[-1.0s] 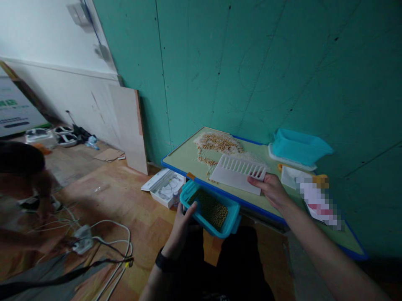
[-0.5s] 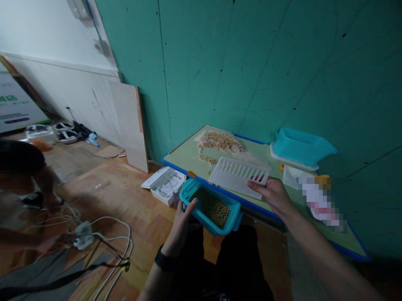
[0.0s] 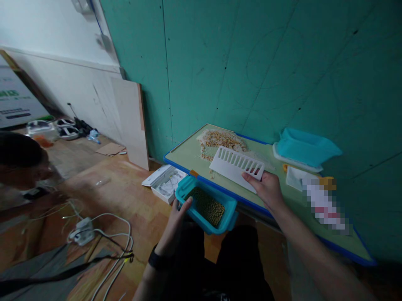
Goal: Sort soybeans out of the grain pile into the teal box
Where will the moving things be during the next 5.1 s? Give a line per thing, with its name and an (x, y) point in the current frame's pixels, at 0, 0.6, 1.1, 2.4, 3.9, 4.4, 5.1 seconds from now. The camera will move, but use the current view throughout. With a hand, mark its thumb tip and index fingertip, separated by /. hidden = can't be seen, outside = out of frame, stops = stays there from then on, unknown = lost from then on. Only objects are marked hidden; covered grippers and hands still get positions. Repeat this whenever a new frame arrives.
white slotted plastic scraper: (237, 168) (233, 172) (255, 167) (248, 173) (214, 184) (246, 180) (228, 173)
right hand: (240, 172)/(241, 174) (237, 176)/(238, 176) (258, 172)/(260, 171) (253, 178)/(254, 178) (237, 196)/(218, 186) (261, 190)/(248, 185) (226, 183)/(232, 170)

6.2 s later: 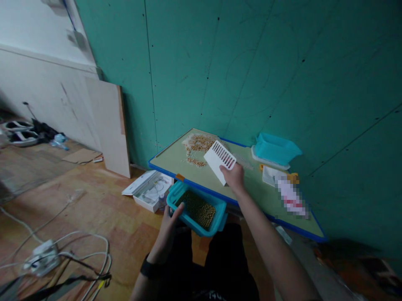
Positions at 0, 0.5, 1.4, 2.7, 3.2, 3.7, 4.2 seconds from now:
white slotted plastic scraper: (220, 161) (238, 159) (208, 154) (207, 154) (207, 155) (207, 157) (206, 159)
right hand: (220, 167)/(221, 165) (237, 160)/(244, 159) (213, 157)/(217, 153) (213, 157)/(217, 153) (213, 157)/(217, 153) stops

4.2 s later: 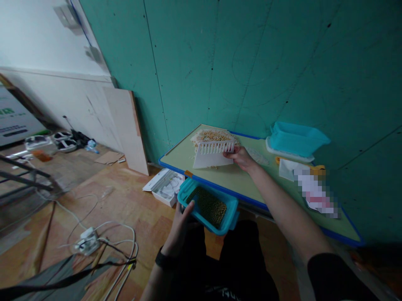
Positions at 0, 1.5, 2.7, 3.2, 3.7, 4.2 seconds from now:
teal plastic box: (208, 207) (208, 204) (198, 199) (197, 201) (197, 201) (194, 196)
white slotted plastic scraper: (214, 154) (241, 173) (226, 172) (221, 165) (217, 169) (213, 180)
left hand: (192, 199)/(188, 192) (193, 197)/(190, 194) (182, 191)/(180, 190) (181, 193)/(178, 189) (181, 192)/(179, 190) (178, 187)/(178, 188)
right hand: (220, 155)/(223, 150) (248, 179)/(249, 180) (234, 179)/(232, 179) (227, 171)/(228, 171) (224, 174)/(223, 174) (222, 186)/(219, 186)

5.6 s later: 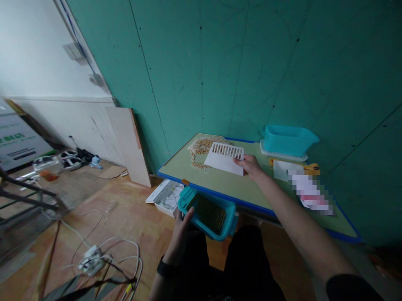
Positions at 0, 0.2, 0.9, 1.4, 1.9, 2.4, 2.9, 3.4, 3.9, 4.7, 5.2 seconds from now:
white slotted plastic scraper: (225, 158) (224, 158) (222, 161) (222, 162) (222, 164) (222, 165) (222, 166) (221, 167) stops
right hand: (230, 160)/(234, 161) (229, 161)/(233, 161) (227, 162)/(231, 163) (227, 163)/(230, 163) (227, 165)/(230, 163) (228, 167)/(229, 165) (228, 168)/(230, 166) stops

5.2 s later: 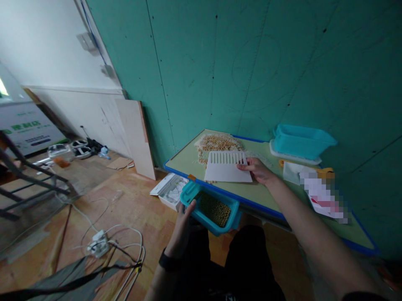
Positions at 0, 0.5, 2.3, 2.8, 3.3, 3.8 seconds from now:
white slotted plastic scraper: (227, 166) (228, 166) (226, 187) (216, 172) (218, 165) (217, 154)
right hand: (235, 168)/(236, 166) (236, 168)/(236, 166) (239, 196)/(231, 196) (227, 183)/(223, 182) (224, 176)/(223, 183) (221, 166)/(219, 170)

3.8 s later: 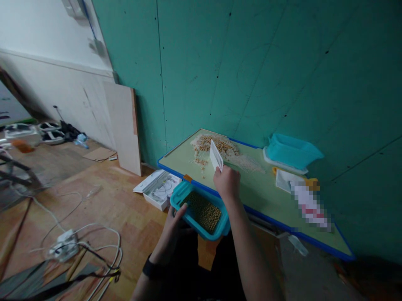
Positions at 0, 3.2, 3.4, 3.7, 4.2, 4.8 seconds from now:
white slotted plastic scraper: (216, 156) (204, 159) (204, 160) (203, 161) (204, 163) (215, 167)
right hand: (219, 169)/(216, 172) (210, 163)/(213, 162) (210, 165)/(212, 163) (210, 166)/(212, 163) (210, 167)/(214, 167) (222, 172)/(225, 172)

